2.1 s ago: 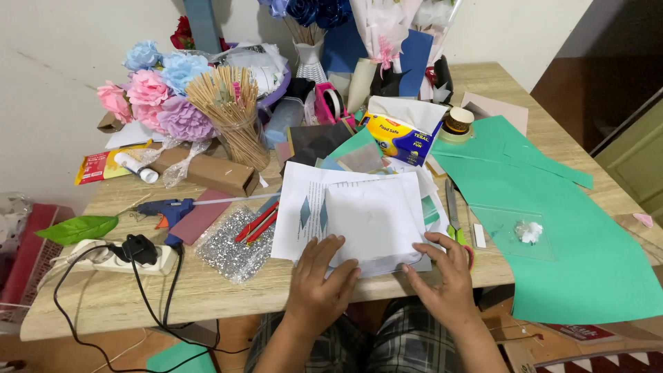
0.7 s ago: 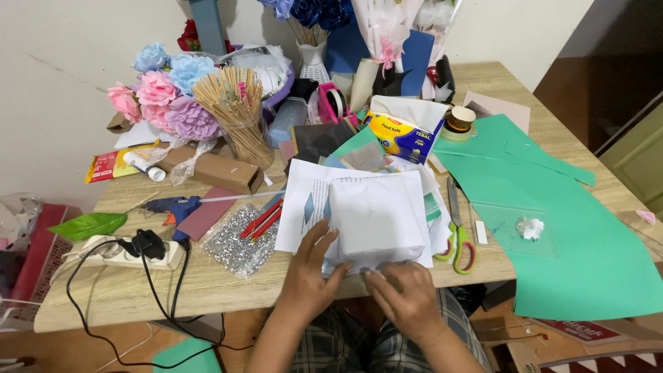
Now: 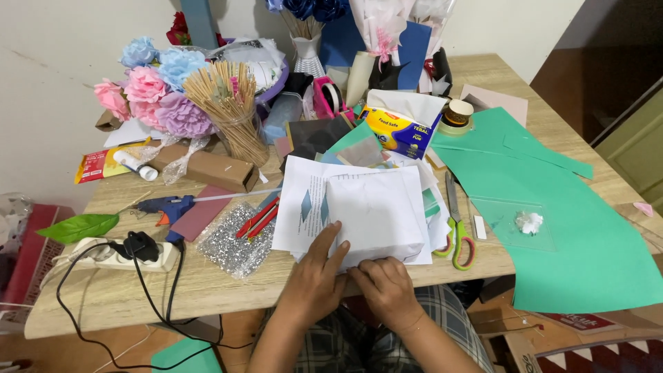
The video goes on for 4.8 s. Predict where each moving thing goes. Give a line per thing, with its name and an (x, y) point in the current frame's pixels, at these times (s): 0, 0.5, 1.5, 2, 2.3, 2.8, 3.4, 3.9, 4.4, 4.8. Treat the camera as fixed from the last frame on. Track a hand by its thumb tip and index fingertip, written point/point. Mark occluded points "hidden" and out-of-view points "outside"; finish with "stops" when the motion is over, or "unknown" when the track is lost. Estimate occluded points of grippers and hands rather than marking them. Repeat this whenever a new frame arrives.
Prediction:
left hand: (345, 268)/(347, 243) (345, 268)/(344, 241) (346, 267)/(346, 240) (346, 268)/(347, 239) (348, 268)/(346, 238) (390, 256)/(394, 235) (404, 259)/(397, 231) (399, 257)/(398, 231) (400, 251)/(395, 228) (403, 248)/(395, 229)
right hand: (356, 271)/(351, 268) (361, 272)/(355, 270) (527, 212)/(530, 211) (526, 218)/(548, 214) (530, 216)/(548, 216) (406, 272)/(399, 260) (403, 272)/(405, 264) (409, 270)/(419, 256) (407, 266)/(403, 262) (406, 263)/(404, 265)

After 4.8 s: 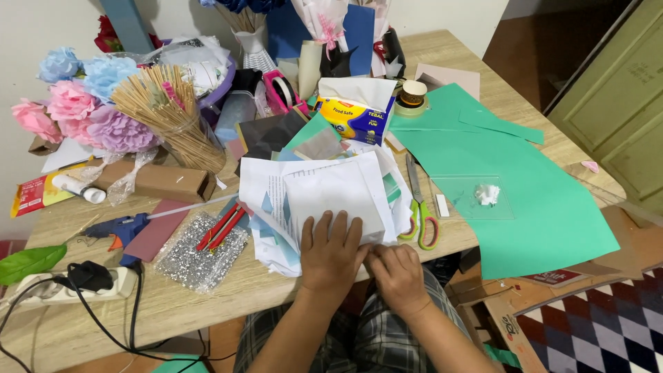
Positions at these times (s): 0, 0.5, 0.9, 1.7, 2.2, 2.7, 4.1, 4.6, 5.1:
box wrapped in white paper: (335, 208) (334, 208) (335, 209) (320, 211) (305, 213) (295, 210) (302, 211) stops
left hand: (368, 239)/(355, 221) (365, 234)/(370, 232) (359, 241)/(363, 224) (317, 254)/(288, 230) (319, 256)/(265, 219) (310, 247)/(304, 232) (342, 239)/(348, 219) (343, 241)/(349, 221) (335, 243)/(347, 223)
right hand: (372, 253)/(371, 255) (380, 252)/(391, 240) (370, 255)/(384, 242) (359, 254)/(372, 232) (343, 255)/(349, 241) (322, 258)/(334, 246) (351, 246)/(356, 245) stops

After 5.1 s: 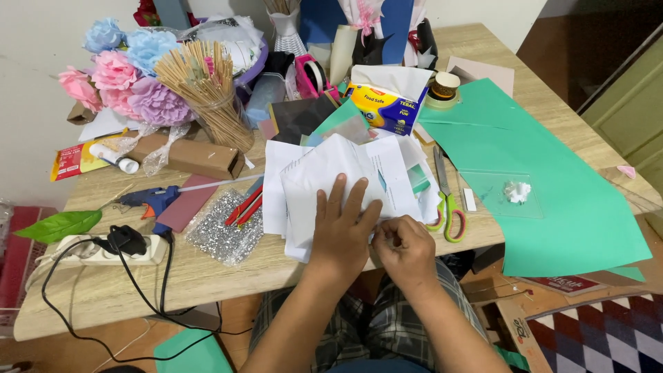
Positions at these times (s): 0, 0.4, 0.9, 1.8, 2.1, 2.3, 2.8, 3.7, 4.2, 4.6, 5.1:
left hand: (363, 226)/(377, 206) (355, 226)/(376, 206) (352, 229)/(374, 207) (349, 222)/(368, 207) (356, 223)/(373, 206) (354, 222)/(370, 206) (351, 222)/(367, 205) (345, 220)/(364, 206) (354, 220)/(370, 202) (353, 221)/(369, 204) (364, 221)/(370, 190)
right hand: (382, 228)/(381, 233) (381, 229)/(381, 235) (384, 229)/(383, 237) (401, 250)/(400, 241) (389, 222)/(385, 233) (388, 228)/(387, 236) (394, 230)/(393, 235) (402, 249)/(404, 262) (515, 198)/(521, 197) (529, 192)/(538, 198) (375, 245)/(388, 204)

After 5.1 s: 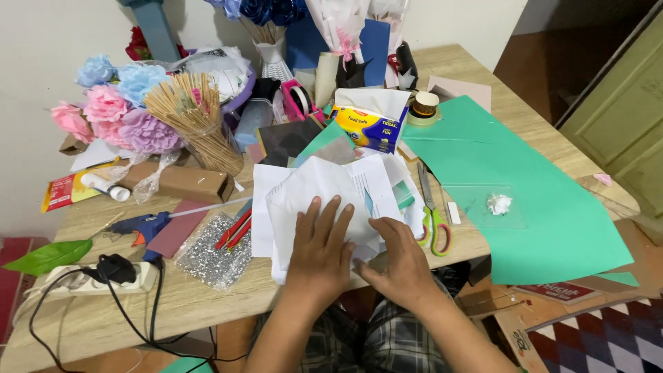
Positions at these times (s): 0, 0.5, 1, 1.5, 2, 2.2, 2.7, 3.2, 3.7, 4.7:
left hand: (347, 241)/(351, 210) (340, 244)/(348, 215) (337, 251)/(338, 227) (338, 259)/(352, 242) (342, 259)/(356, 245) (342, 258)/(357, 244) (339, 261)/(359, 246) (342, 264)/(359, 251) (340, 259)/(345, 240) (356, 238)/(324, 228)
right hand: (360, 263)/(371, 222) (383, 242)/(386, 218) (372, 229)/(380, 212) (366, 218)/(367, 205) (367, 224)/(361, 214) (366, 220)/(361, 215) (366, 214)/(364, 218) (368, 216)/(364, 220) (364, 201)/(365, 207) (349, 181)/(344, 183)

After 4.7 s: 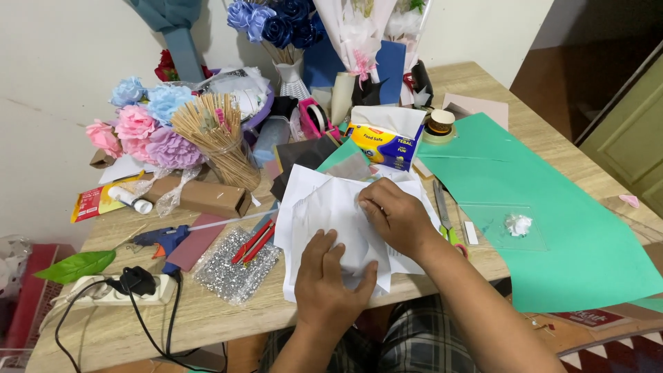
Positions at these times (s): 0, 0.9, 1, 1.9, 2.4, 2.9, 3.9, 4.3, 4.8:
box wrapped in white paper: (337, 229) (345, 235) (347, 236) (347, 231) (348, 237) (344, 240) (381, 256) (417, 235) (399, 227)
printed paper sheet with blue diamonds: (302, 189) (302, 189) (302, 189) (302, 189) (302, 189) (302, 189) (302, 189) (325, 231) (314, 233)
left hand: (373, 260)/(341, 249) (378, 270)/(351, 260) (380, 274)/(354, 262) (348, 264)/(323, 245) (357, 270)/(333, 252) (349, 281)/(338, 258) (337, 262)/(345, 240) (323, 278)/(317, 260) (324, 278)/(317, 259)
right hand: (366, 202)/(362, 204) (421, 168)/(418, 170) (427, 167)/(425, 168) (537, 215)/(536, 222) (506, 224)/(511, 227) (370, 298)/(384, 249) (405, 273)/(435, 223) (449, 257)/(486, 217) (425, 257)/(441, 228)

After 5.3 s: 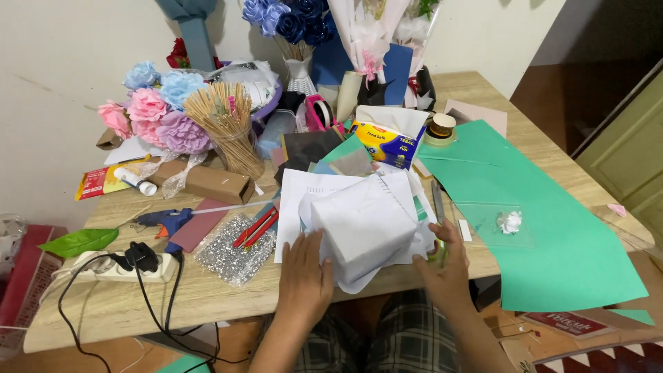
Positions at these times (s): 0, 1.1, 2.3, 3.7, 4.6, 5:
box wrapped in white paper: (365, 226) (351, 227) (355, 230) (347, 229) (353, 230) (354, 231)
left hand: (326, 260)/(319, 233) (345, 252)/(337, 220) (340, 251)/(342, 224) (349, 253)/(350, 227) (345, 251)/(345, 226) (349, 254)/(351, 230)
right hand: (417, 257)/(445, 219) (364, 283)/(359, 256) (368, 290)/(368, 246) (376, 269)/(378, 270) (388, 263)/(386, 265) (426, 235)/(423, 234)

